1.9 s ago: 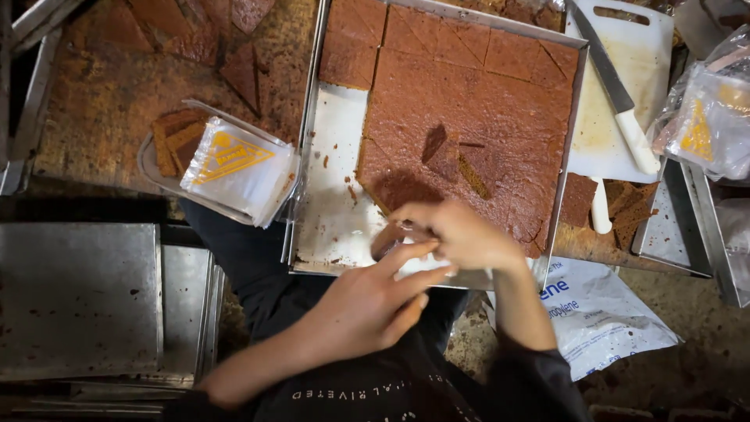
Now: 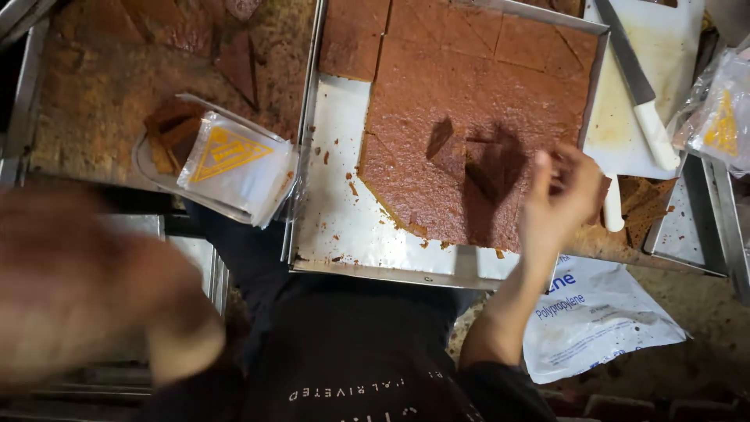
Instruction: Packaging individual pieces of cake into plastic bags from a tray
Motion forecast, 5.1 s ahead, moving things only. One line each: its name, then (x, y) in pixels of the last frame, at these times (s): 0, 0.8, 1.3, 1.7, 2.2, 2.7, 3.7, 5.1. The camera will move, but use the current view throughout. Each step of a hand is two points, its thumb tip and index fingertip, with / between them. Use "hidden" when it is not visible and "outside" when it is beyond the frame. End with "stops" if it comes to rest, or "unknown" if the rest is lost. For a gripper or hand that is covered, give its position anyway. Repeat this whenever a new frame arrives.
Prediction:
triangular brown cake slice: (446, 147) (428, 156) (273, 194) (397, 169) hidden hidden hidden hidden
triangular brown cake slice: (486, 166) (486, 166) (486, 166) (486, 166) (474, 168) (435, 155) (300, 159) hidden
triangular brown cake slice: (341, 61) (341, 61) (341, 61) (341, 61) (341, 61) (341, 61) (341, 61) (395, 97)
clear plastic bag with yellow print: (236, 163) (238, 163) (233, 149) (392, 169) hidden hidden hidden hidden
clear plastic bag with yellow print: hidden hidden hidden (231, 159) (240, 161) (240, 161) (256, 148) hidden
left hand: (193, 285)/(83, 292) (254, 189)/(241, 177) (256, 185)/(256, 142) (324, 228)/(336, 213) (248, 161)/(247, 192) (261, 213)/(261, 199) (309, 185)/(329, 168) (252, 187)/(266, 160)
right hand: (544, 153)/(561, 146) (439, 162)/(450, 145) (294, 218)/(278, 199) (398, 157)/(405, 98) (467, 178)/(499, 176) (438, 171)/(465, 159) (327, 199)/(325, 191) (391, 113)/(409, 71)

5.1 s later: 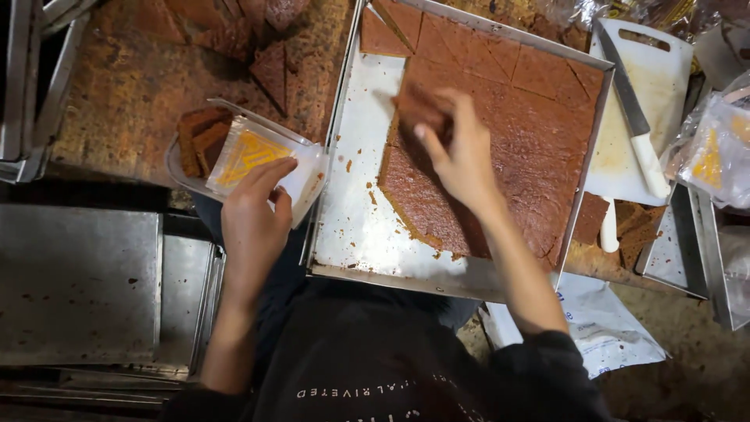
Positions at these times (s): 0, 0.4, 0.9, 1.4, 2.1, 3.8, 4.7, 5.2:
triangular brown cake slice: (422, 114) (363, 178) hidden hidden hidden hidden hidden hidden
triangular brown cake slice: (393, 61) (393, 61) (393, 61) (388, 113) (400, 133) hidden hidden hidden
triangular brown cake slice: (404, 20) (404, 20) (404, 20) (404, 20) (404, 20) (404, 20) (296, 170) hidden
clear plastic bag with yellow print: (262, 164) (292, 133) (426, 120) hidden hidden hidden hidden hidden
clear plastic bag with yellow print: hidden hidden (264, 166) (264, 166) (375, 146) hidden hidden hidden
clear plastic bag with yellow print: hidden hidden hidden hidden (261, 162) (260, 163) (267, 136) hidden
left hand: (278, 190)/(295, 164) (319, 188)/(336, 145) (358, 214)/(369, 203) (289, 182)/(272, 185) (375, 225)/(394, 198) (308, 187)/(303, 186) (286, 177)/(288, 130) (301, 182)/(294, 166)
right hand: (417, 128)/(438, 90) (370, 207)/(394, 187) (398, 146)/(407, 115) (391, 128)/(394, 107) (420, 89)/(471, 58) outside (310, 189)/(302, 190) (362, 138)/(384, 136)

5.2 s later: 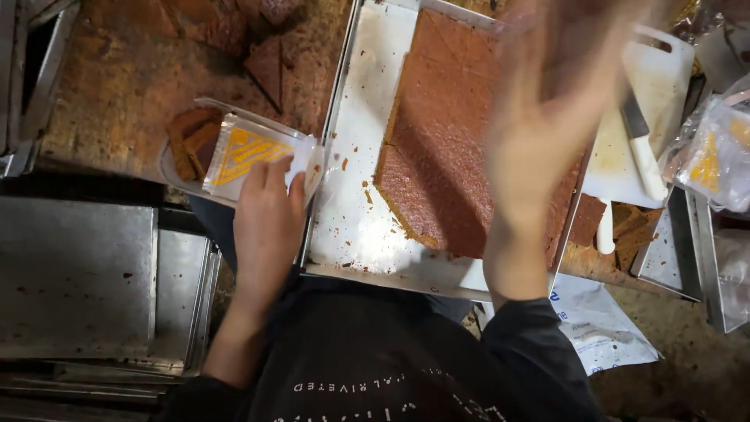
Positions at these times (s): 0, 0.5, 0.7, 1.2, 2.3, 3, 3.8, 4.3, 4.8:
triangular brown cake slice: (395, 172) (392, 167) (432, 136) (338, 169) hidden hidden hidden hidden hidden
triangular brown cake slice: (410, 215) (410, 215) (410, 215) hidden (393, 191) (362, 185) hidden hidden hidden
triangular brown cake slice: hidden hidden hidden (412, 127) (412, 127) (412, 127) (408, 121) (488, 111) (336, 170)
clear plastic bag with yellow print: (258, 158) (259, 156) (260, 156) (265, 85) hidden hidden hidden hidden hidden
clear plastic bag with yellow print: hidden hidden hidden (243, 156) (258, 159) (301, 130) hidden hidden hidden
clear plastic bag with yellow print: hidden hidden hidden hidden hidden (262, 160) (262, 158) (261, 153) (301, 128)
left hand: (298, 174)/(291, 158) (271, 179)/(263, 189) (279, 180)/(294, 164) (302, 163)/(328, 105) (317, 158)/(280, 196) (331, 186)/(355, 142) (321, 173)/(290, 190) (280, 176)/(280, 166) (337, 173)/(353, 146)
right hand: (361, 130)/(384, 129) (389, 197)/(407, 162) (448, 135)/(463, 120) (356, 208)/(340, 174) (375, 220)/(389, 192) (362, 217)/(369, 188) (367, 150)/(383, 130) (506, 94)/(513, 87) (356, 204)/(349, 177)

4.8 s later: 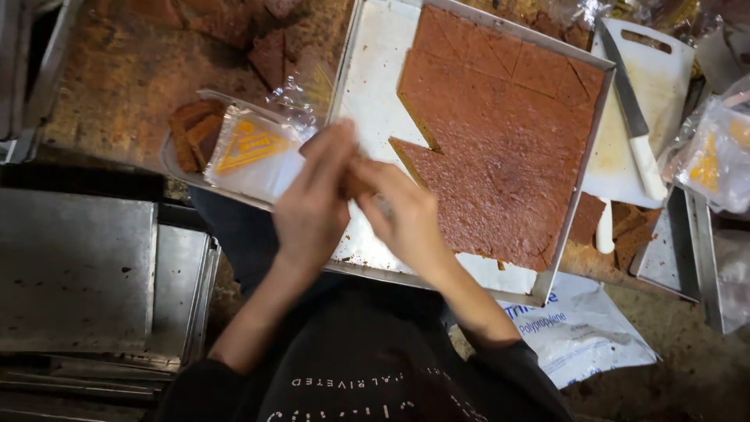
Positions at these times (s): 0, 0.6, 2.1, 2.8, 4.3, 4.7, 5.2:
triangular brown cake slice: (418, 161) hidden (328, 156) hidden hidden hidden hidden
triangular brown cake slice: (424, 114) (424, 114) (424, 114) hidden (411, 116) (310, 160) hidden
clear plastic bag with yellow print: (252, 150) (257, 149) (314, 154) hidden hidden hidden hidden
clear plastic bag with yellow print: hidden hidden hidden hidden (262, 145) (272, 100) hidden
left hand: (337, 162)/(353, 134) (321, 166)/(294, 177) (357, 202)/(380, 190) (307, 169)/(274, 140) (281, 158)/(284, 149) (306, 163)/(314, 127) (304, 168)/(297, 172)
right hand: (356, 193)/(349, 165) (394, 140)/(410, 101) (362, 175)/(373, 174) (400, 74)/(426, 26) (415, 129)/(423, 91) (330, 198)/(313, 168) (464, 58)/(503, 25)

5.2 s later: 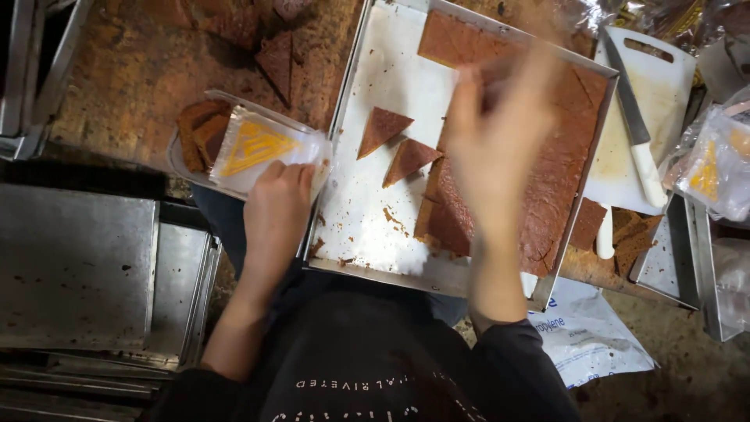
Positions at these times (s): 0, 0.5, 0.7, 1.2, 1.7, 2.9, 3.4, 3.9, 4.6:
triangular brown cake slice: (382, 129) (383, 127) (400, 138) (382, 158) (349, 152) hidden hidden hidden hidden
triangular brown cake slice: (410, 161) (410, 161) (410, 161) (410, 161) (410, 161) (431, 159) (389, 154) (336, 137) hidden
triangular brown cake slice: (437, 43) (437, 43) (437, 43) (437, 43) (437, 43) (437, 43) (437, 43) (437, 43) (442, 28)
clear plastic bag with yellow print: (265, 152) (267, 149) (269, 149) (272, 147) (353, 158) hidden hidden hidden hidden
clear plastic bag with yellow print: hidden hidden hidden hidden (267, 152) (270, 148) (272, 146) (347, 155) hidden
left hand: (311, 170)/(303, 175) (287, 166)/(275, 165) (317, 187)/(309, 170) (283, 173)/(284, 170) (374, 235)/(415, 216) (329, 165)/(308, 161) (286, 170)/(283, 173) (369, 222)/(407, 210) (319, 167)/(306, 182)
right hand: (475, 67)/(515, 37) (372, 146)/(403, 124) (410, 144)/(422, 121) (407, 179)/(407, 153) (372, 161)/(385, 127) (434, 170)/(455, 152) (387, 181)/(407, 156) (366, 163)/(369, 128) (441, 33)/(453, 20)

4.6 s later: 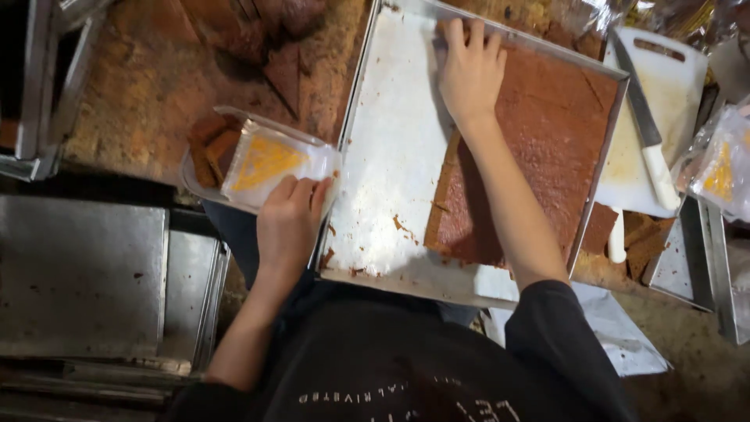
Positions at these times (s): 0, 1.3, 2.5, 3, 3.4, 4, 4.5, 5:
triangular brown cake slice: (445, 40) (349, 166) hidden hidden hidden hidden hidden hidden
triangular brown cake slice: (467, 46) (467, 46) (401, 172) (355, 200) (389, 209) hidden hidden hidden
triangular brown cake slice: hidden hidden hidden hidden hidden (442, 227) (463, 193) (398, 218)
clear plastic bag with yellow print: (275, 164) (357, 159) hidden hidden hidden hidden hidden hidden
clear plastic bag with yellow print: hidden (270, 174) (278, 167) (278, 169) (378, 214) hidden hidden hidden
left hand: (327, 183)/(314, 197) (364, 232)/(372, 238) (326, 178)/(294, 209) (303, 201)/(316, 172) (385, 271)/(412, 240) (295, 178)/(288, 195) (307, 217)/(309, 193) (305, 203)/(307, 199)
right hand: (444, 44)/(456, 31) (374, 200)/(407, 185) (426, 188)/(416, 170) (375, 232)/(379, 224) (386, 210)/(380, 186) (414, 266)/(431, 241) (478, 195)/(480, 173) (438, 228)/(451, 207)

